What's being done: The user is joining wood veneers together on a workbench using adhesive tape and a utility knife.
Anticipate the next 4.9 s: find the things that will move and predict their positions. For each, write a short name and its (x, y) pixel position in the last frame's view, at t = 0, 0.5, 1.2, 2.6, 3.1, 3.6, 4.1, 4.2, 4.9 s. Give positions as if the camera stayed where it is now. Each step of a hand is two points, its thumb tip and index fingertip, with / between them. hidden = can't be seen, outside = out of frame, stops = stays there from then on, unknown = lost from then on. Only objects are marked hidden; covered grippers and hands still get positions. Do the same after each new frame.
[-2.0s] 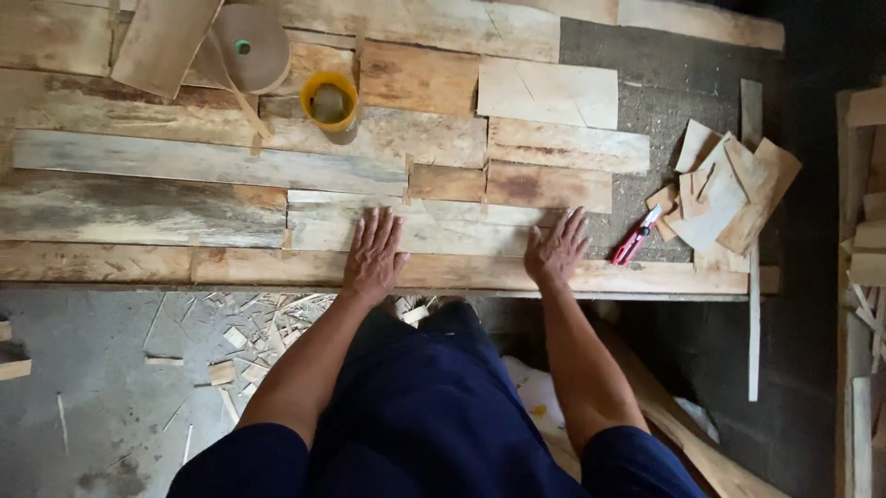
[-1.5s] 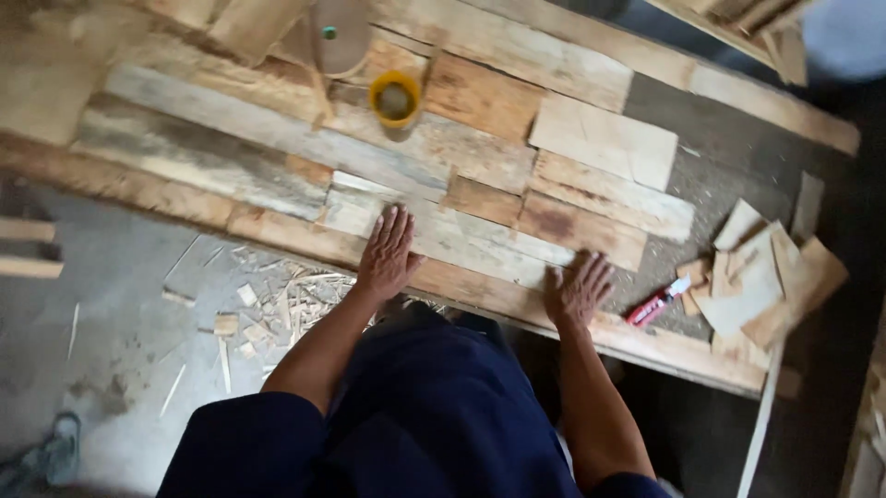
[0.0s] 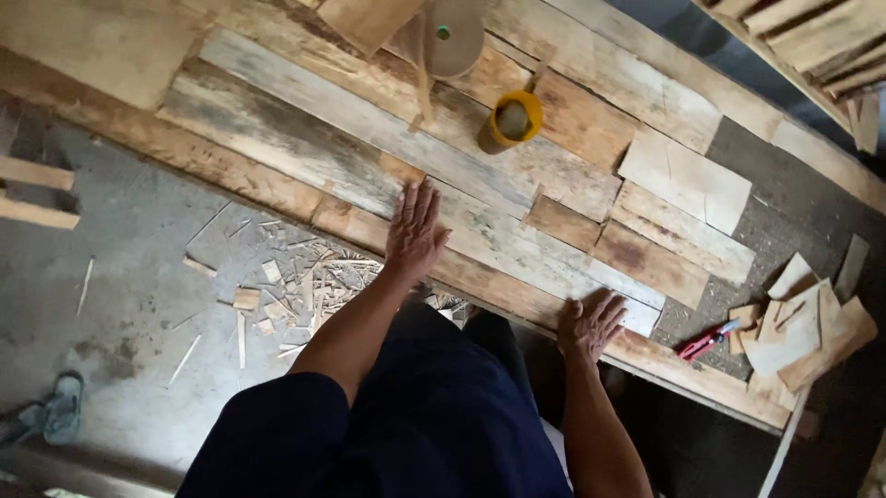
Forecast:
red utility knife: (706, 340) (706, 340) (706, 340) (714, 346) (648, 337) (517, 252) (424, 201) (430, 204) (422, 155)
wide tan veneer sheet: (371, 19) (371, 19) (371, 19) (371, 19) (371, 19) outside outside outside outside
roll of brown paper tape: (443, 33) (443, 33) (443, 33) (443, 33) (443, 33) (443, 33) (443, 33) (443, 33) (434, 51)
long whitish veneer strip: (533, 255) (538, 260) (557, 262) (540, 263) stops
left hand: (451, 232)/(435, 189) (452, 231)/(439, 187) (461, 236)/(442, 197) (431, 158)/(415, 140) (416, 58)/(409, 52) (393, 64)/(389, 61) (367, 46)/outside (368, 50)/(368, 1) (388, 156)/(398, 136)
right hand: (576, 299)/(613, 291) (577, 300)/(613, 289) (606, 314)/(637, 298) (714, 341)/(731, 351) (659, 327)/(681, 321) (520, 249)/(516, 233) (438, 222)/(429, 202) (441, 226)/(433, 206) (434, 181)/(434, 149)

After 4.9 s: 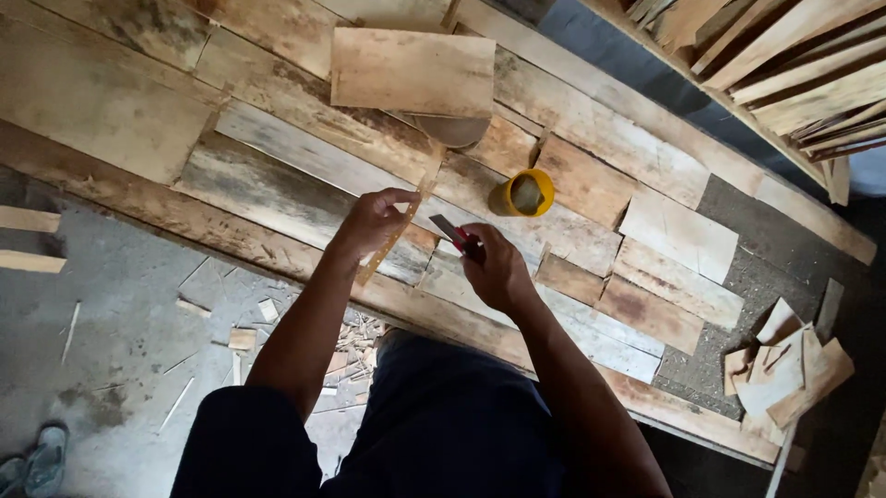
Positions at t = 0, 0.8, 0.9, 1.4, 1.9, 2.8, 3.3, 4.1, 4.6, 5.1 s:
red utility knife: (461, 239) (433, 221) (431, 220) (444, 226) (491, 270) (523, 293) stops
short strip of brown tape: hidden (394, 264) (395, 264) (406, 268) (379, 262) (413, 257) (448, 273) (509, 266) (530, 253) (504, 229)
left hand: (408, 221)/(417, 201) (416, 223)/(420, 196) (418, 222)/(423, 196) (428, 226)/(435, 201) (401, 223)/(382, 174) (408, 213)/(377, 179) (389, 194)/(369, 186) (346, 199)/(346, 194) (341, 188)/(337, 176) (502, 228)/(499, 223)
right hand: (465, 257)/(467, 229) (450, 235)/(437, 218) (447, 235)/(435, 217) (461, 242)/(452, 231) (490, 275)/(487, 263) (440, 256)/(435, 251) (457, 275)/(455, 282) (519, 285)/(518, 272) (540, 260)/(534, 256) (521, 238)/(528, 220)

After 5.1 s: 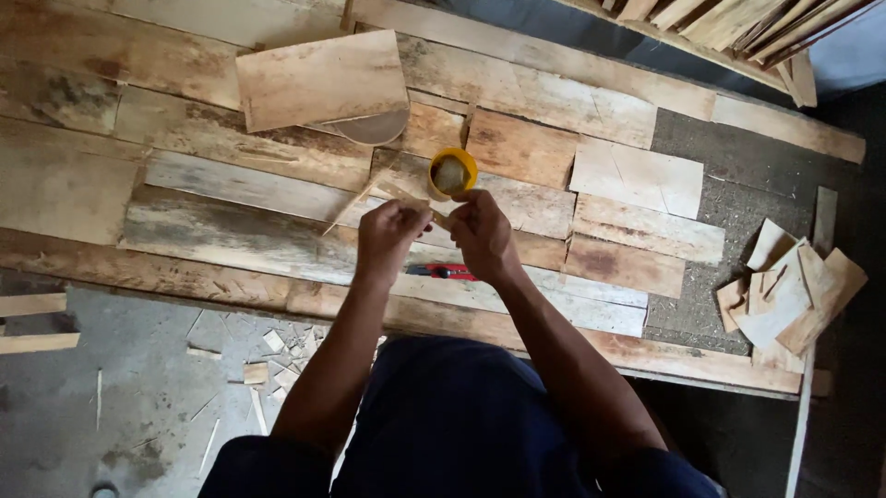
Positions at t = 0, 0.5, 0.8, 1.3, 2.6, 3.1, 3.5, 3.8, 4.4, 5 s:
short strip of brown tape: (432, 214) (447, 187) (456, 178) (453, 180) (456, 177) (511, 179) (466, 179) (455, 177) (487, 191) (466, 177)
left hand: (427, 214)/(427, 210) (425, 173)/(425, 179) (429, 166)/(428, 164) (430, 165)/(429, 161) (460, 175)/(414, 187) (456, 171)/(416, 186) (451, 193)/(413, 178) (461, 179)/(411, 185) (452, 177)/(415, 195) (432, 170)/(433, 168)
right hand: (450, 220)/(456, 201) (470, 200)/(470, 196) (477, 180)/(472, 180) (491, 170)/(475, 176) (470, 181)/(491, 165) (555, 193)/(582, 181) (482, 172)/(502, 161) (474, 177)/(495, 164) (517, 194)/(536, 180) (497, 174)/(515, 157)

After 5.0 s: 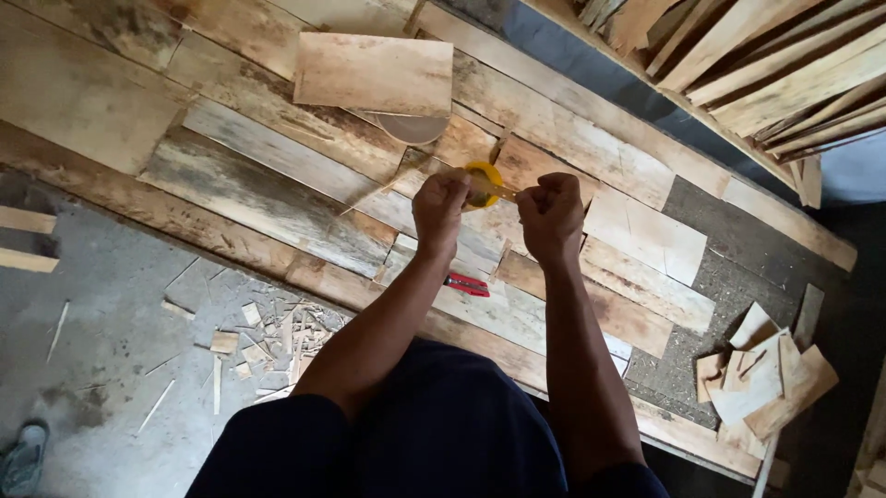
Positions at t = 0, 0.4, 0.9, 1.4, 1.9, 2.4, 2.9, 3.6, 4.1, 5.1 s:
yellow cup with sponge: (479, 185) (479, 185) (479, 185) (479, 185) (479, 185) (479, 185) (479, 185) (479, 185) (447, 163) (311, 125)
short strip of brown tape: (493, 190) (497, 192) (489, 182) (459, 186) (434, 187) (451, 190) (461, 186) (337, 196) (287, 278) (223, 291)
left hand: (463, 176)/(463, 175) (471, 182)/(464, 187) (461, 182)/(457, 183) (445, 184)/(443, 192) (408, 192)/(410, 195) (434, 188)/(436, 188) (439, 184)/(441, 192) (306, 202)/(302, 205) (251, 287)/(263, 292) (209, 295)/(216, 293)
right hand: (523, 192)/(543, 181) (535, 196)/(544, 176) (557, 198)/(564, 178) (464, 228)/(469, 175) (470, 231)/(477, 171) (486, 219)/(528, 167) (481, 238)/(491, 178) (445, 212)/(491, 158) (427, 171)/(462, 128) (303, 167)/(323, 99)

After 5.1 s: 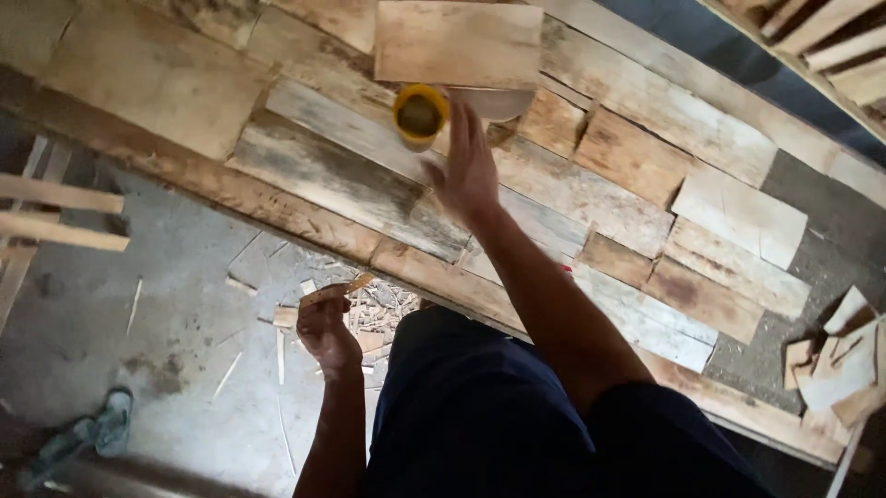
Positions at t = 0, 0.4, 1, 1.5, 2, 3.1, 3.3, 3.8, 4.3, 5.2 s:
red utility knife: (565, 268) (524, 258) (566, 267) (634, 343) stops
short strip of brown tape: (343, 289) (383, 245) (543, 247) (645, 275) (673, 296) (662, 296) (668, 295) (659, 293) (674, 283) (672, 285)
cream veneer strip with brown streaks: (737, 268) (737, 268) (737, 268) (737, 268) (737, 268) (707, 275) (715, 276) (743, 277) (756, 278) (699, 278)
left hand: (332, 294)/(336, 292) (395, 250)/(387, 245) (544, 253)/(537, 240) (649, 274)/(645, 268) (683, 302)/(675, 297) (659, 296)/(669, 282) (667, 293)/(674, 283) (655, 293)/(663, 283) (674, 299)/(671, 277) (671, 293)/(671, 276)
right hand: (423, 166)/(455, 96) (523, 267)/(529, 247) (586, 271)/(568, 254) (660, 350)/(657, 338) (689, 316)/(693, 305) (773, 309)/(769, 312) (783, 303)/(785, 300) (715, 257)/(715, 252) (708, 265)/(713, 251) (772, 312)/(769, 312)

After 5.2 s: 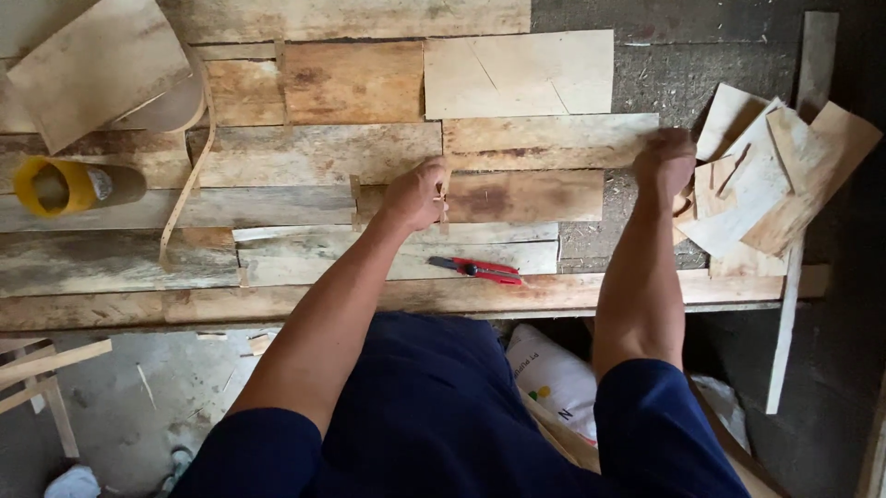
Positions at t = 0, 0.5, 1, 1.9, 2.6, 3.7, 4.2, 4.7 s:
short strip of brown tape: (444, 198) (447, 199) (445, 197) (444, 195) (435, 159) (447, 150) (447, 132) (450, 128)
left hand: (446, 208)/(440, 187) (449, 209)/(442, 185) (446, 208)/(439, 188) (449, 198)/(441, 166) (451, 179)/(441, 168) (456, 140)/(453, 144) (453, 133)/(452, 139) (405, 138)/(406, 147)
right hand: (659, 141)/(658, 142) (662, 136)/(662, 129) (660, 139)/(657, 132) (585, 115)/(583, 119) (450, 123)/(443, 122) (448, 111)/(447, 108) (448, 102)/(447, 101) (447, 98)/(448, 97)

